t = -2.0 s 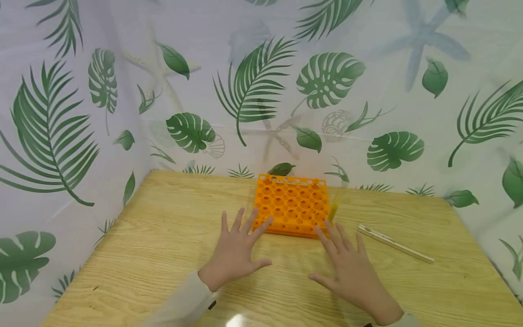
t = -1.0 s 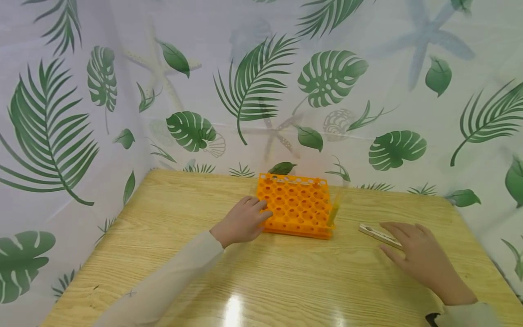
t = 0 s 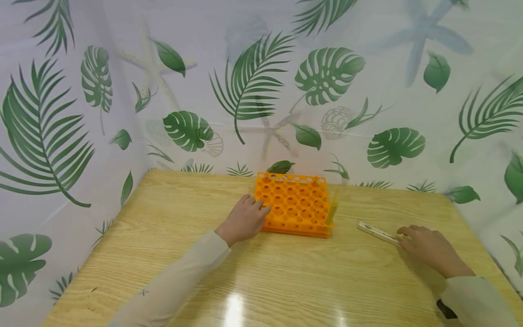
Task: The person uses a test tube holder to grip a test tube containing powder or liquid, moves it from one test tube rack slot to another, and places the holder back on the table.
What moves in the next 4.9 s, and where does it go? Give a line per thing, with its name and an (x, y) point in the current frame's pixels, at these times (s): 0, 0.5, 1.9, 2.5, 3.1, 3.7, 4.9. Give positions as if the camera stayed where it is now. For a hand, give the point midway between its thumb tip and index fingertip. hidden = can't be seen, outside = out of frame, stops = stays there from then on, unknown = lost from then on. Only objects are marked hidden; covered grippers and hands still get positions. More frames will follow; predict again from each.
wooden test tube holder: (389, 238) (387, 236) (395, 222) (409, 196) (416, 180) (401, 167) (366, 182)
right hand: (393, 233) (386, 234) (395, 223) (409, 204) (419, 188) (410, 180) (375, 194)

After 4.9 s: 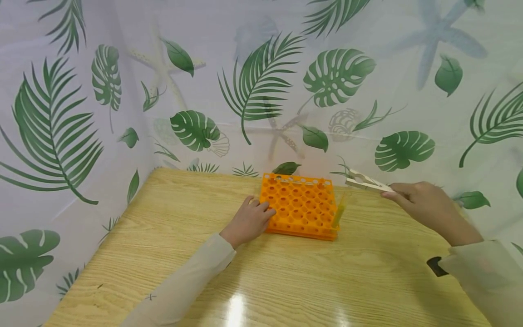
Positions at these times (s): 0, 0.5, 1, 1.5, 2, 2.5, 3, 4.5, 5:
wooden test tube holder: (376, 185) (372, 193) (367, 197) (364, 201) (361, 207) (357, 213) (354, 218) (352, 222) (352, 223)
right hand: (383, 197) (377, 200) (378, 206) (375, 210) (371, 214) (365, 220) (364, 224) (362, 228) (362, 228)

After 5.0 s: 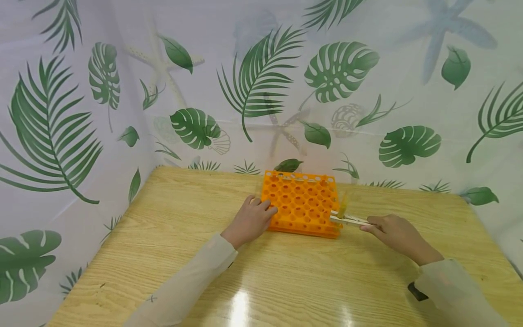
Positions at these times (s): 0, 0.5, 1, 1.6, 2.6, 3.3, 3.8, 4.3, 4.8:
wooden test tube holder: (355, 221) (355, 221) (355, 220) (358, 218) (359, 212) (358, 206) (355, 203) (351, 198) (347, 192)
glass test tube with yellow contents: (344, 206) (345, 206) (345, 206) (345, 205) (346, 202) (344, 196) (341, 193) (338, 188) (335, 182)
right hand: (365, 226) (366, 226) (366, 225) (369, 223) (371, 218) (369, 212) (366, 209) (363, 204) (356, 198)

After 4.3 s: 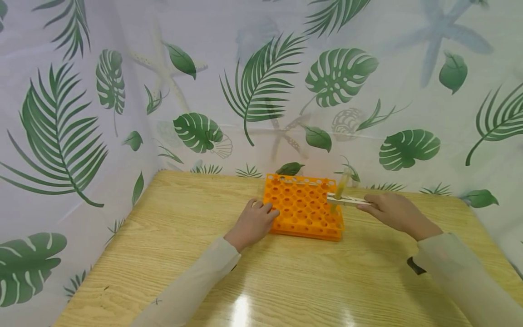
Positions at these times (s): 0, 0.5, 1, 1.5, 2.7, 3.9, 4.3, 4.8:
wooden test tube holder: (352, 201) (348, 195) (343, 190) (336, 187) (328, 177) (324, 176) (323, 179) (322, 181)
glass test tube with yellow contents: (339, 191) (336, 185) (331, 181) (324, 177) (317, 169) (313, 168) stops
right hand: (364, 207) (357, 200) (351, 195) (348, 193) (338, 184) (332, 182) stops

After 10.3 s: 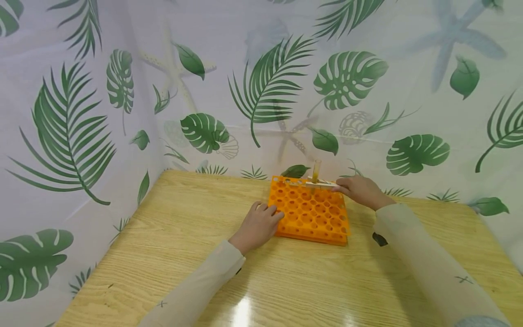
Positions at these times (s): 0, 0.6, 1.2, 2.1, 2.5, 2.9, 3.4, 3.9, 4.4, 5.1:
wooden test tube holder: (327, 183) (327, 181) (327, 175) (328, 171) (329, 169) (329, 166) (330, 164) (330, 161) (332, 160) (336, 162)
right hand: (340, 190) (341, 186) (343, 183) (343, 180) (344, 177) (343, 175) (344, 172) (345, 169) (345, 168) (352, 169)

